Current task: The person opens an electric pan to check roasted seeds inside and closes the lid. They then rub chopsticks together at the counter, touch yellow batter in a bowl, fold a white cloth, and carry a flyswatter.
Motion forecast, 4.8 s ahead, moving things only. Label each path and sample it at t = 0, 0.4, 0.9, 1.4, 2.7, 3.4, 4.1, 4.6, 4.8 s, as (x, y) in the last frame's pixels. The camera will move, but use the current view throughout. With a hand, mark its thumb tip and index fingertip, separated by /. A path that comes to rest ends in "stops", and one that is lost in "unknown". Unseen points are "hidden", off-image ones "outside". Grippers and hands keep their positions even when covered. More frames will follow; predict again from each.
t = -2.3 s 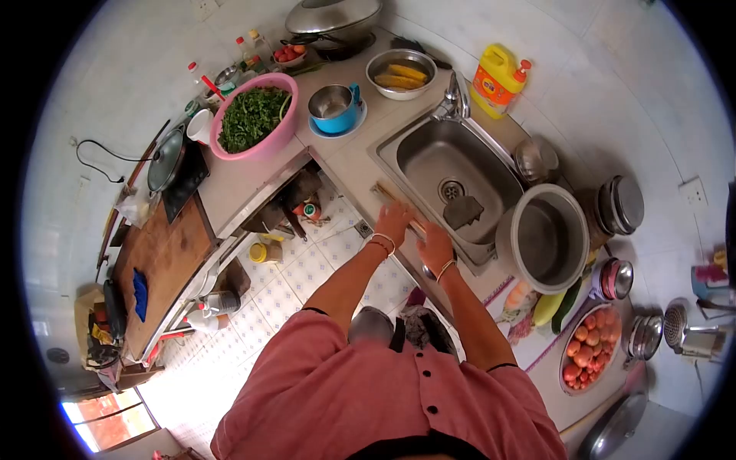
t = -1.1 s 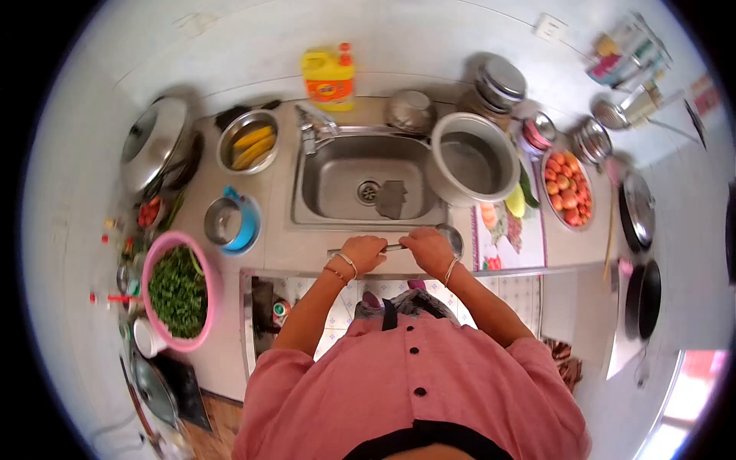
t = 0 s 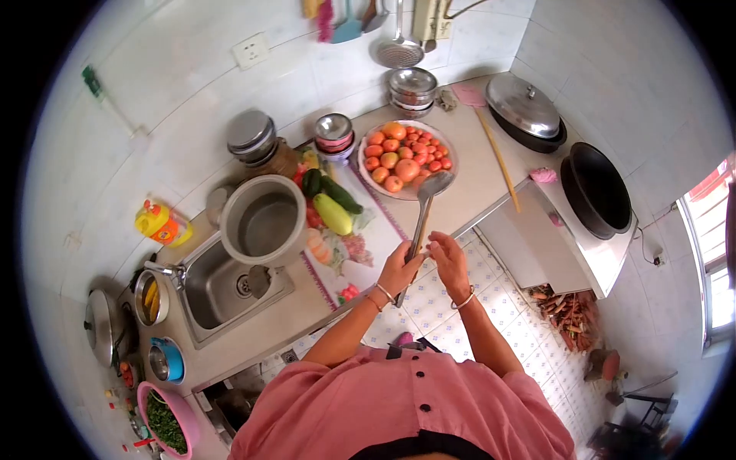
steel ladle: (422, 221) (486, 198) (492, 144) (487, 134) (467, 148) (470, 148) (478, 140) (479, 126) (476, 119)
pair of wooden chopsticks: (423, 224) (490, 202) (506, 148) (498, 138) (484, 143) (482, 145) (482, 141) (483, 123) (481, 113)
left hand: (420, 258)/(418, 254) (489, 225)/(489, 221) (497, 163)/(502, 161) (494, 146)/(497, 148) (475, 161)/(474, 165) (480, 159)/(478, 159) (489, 152)/(479, 149) (490, 143)/(481, 139) (490, 136)/(480, 132)
right hand: (436, 242)/(436, 230) (489, 210)/(478, 212) (505, 149)/(497, 153) (496, 132)/(492, 137) (481, 138)/(480, 142) (478, 138)/(478, 144) (480, 140)/(478, 144) (482, 126)/(482, 129) (482, 119)/(481, 122)

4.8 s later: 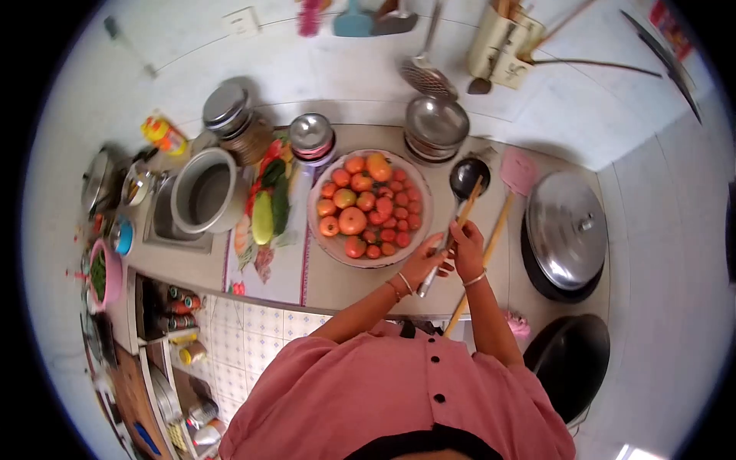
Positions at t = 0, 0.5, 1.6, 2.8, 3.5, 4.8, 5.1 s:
steel ladle: (451, 219) (457, 189) (539, 143) (508, 80) outside outside outside
pair of wooden chopsticks: (463, 215) (508, 198) (563, 152) (528, 121) outside (549, 54) (559, 80)
left hand: (445, 254)/(445, 237) (442, 232)/(447, 209) (411, 155)/(422, 153) (502, 94)/(504, 93) outside (521, 87)/(522, 98) (523, 106)/(525, 113)
right hand: (456, 224)/(454, 226) (504, 200)/(496, 195) (567, 127)/(557, 132) (500, 106)/(498, 111) outside (546, 41)/(525, 51) (555, 68)/(543, 78)

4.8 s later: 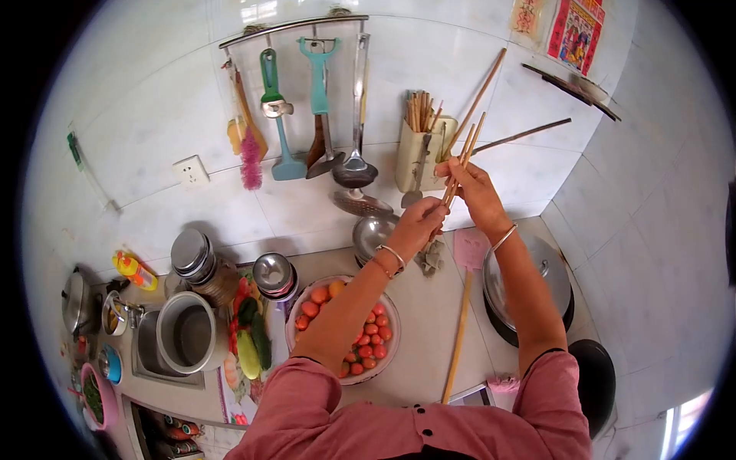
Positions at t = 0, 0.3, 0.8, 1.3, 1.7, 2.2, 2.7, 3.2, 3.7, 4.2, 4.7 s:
pair of wooden chopsticks: (461, 167) (476, 183) (462, 229) (434, 249) (431, 261) (451, 275) (465, 289) (480, 312) (473, 299) (466, 290) (451, 297)
small grey rag: (434, 256) (434, 256) (434, 256) (435, 255) (435, 275) (455, 263) (450, 288) (492, 260) (477, 280) (461, 296) (450, 313)
left hand: (443, 208)/(446, 215) (449, 220)/(453, 221) (436, 262)/(441, 266) (420, 275)/(423, 281) (422, 282)/(424, 288) (437, 299)/(438, 306) (446, 312)/(448, 319) (452, 337)/(456, 342) (459, 325)/(459, 333) (456, 320)/(458, 325) (455, 288)/(456, 289)
right hand: (456, 159)/(440, 171) (468, 178)/(460, 188) (454, 227)/(452, 237) (434, 259)/(439, 248) (436, 281)/(437, 278) (460, 266)/(465, 266) (459, 295)/(462, 293) (498, 262)/(501, 264) (484, 278)/(486, 277) (459, 297)/(470, 297) (445, 316)/(453, 314)

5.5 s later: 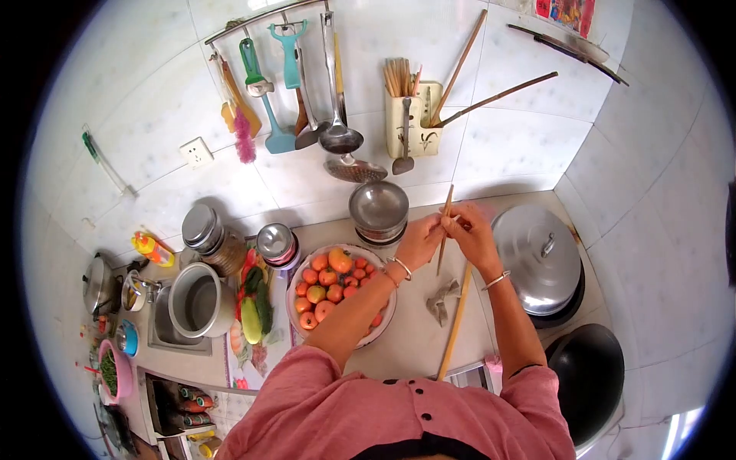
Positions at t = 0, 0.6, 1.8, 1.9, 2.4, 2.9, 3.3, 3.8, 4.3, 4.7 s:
pair of wooden chopsticks: (445, 229) (428, 14) hidden hidden hidden hidden hidden hidden hidden hidden
left hand: (447, 223)/(447, 226) (412, 49)/(410, 32) (239, 306)/(245, 298) (214, 340)/(219, 331) outside outside unknown
right hand: (446, 223)/(445, 213) (427, 9)/(431, 14) (317, 249)/(304, 246) (294, 272)/(278, 270) (199, 378)/(191, 382) outside outside unknown

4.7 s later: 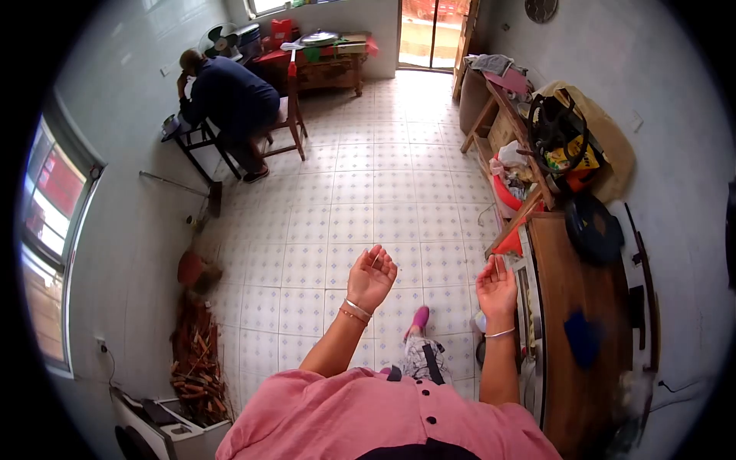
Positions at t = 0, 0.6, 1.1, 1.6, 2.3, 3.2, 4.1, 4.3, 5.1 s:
left hand: (366, 250)/(376, 248) (357, 118)/(363, 115) (335, 67)/(338, 67) (344, 48)/(346, 47) (323, 32)/(326, 31) (307, 25)/(309, 23) (299, 28)/(300, 26) (297, 36)/(297, 33) (254, 80)/(253, 76)
right hand: (511, 267)/(499, 258) (439, 105)/(433, 104) (399, 56)/(396, 55) (394, 45)/(392, 44) (350, 25)/(349, 25) (331, 20)/(328, 19) (299, 24)/(298, 24) (294, 30)/(293, 30) (243, 79)/(244, 78)

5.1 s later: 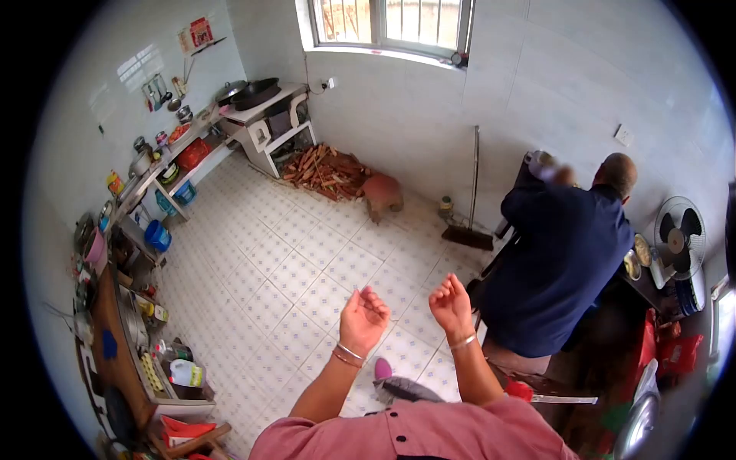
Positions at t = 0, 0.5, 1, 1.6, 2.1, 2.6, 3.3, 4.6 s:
left hand: (358, 285)/(369, 286) (303, 200)/(309, 197) (326, 136)/(330, 133) (363, 113)/(366, 111) (364, 101)/(365, 100) (361, 106)/(362, 104) (368, 115)/(369, 113) (320, 290)/(313, 289)
right hand: (454, 274)/(451, 276) (373, 184)/(369, 185) (384, 142)/(378, 141) (413, 130)/(409, 127) (409, 124)/(406, 123) (392, 128)/(390, 128) (388, 141)/(381, 140) (233, 385)/(232, 380)

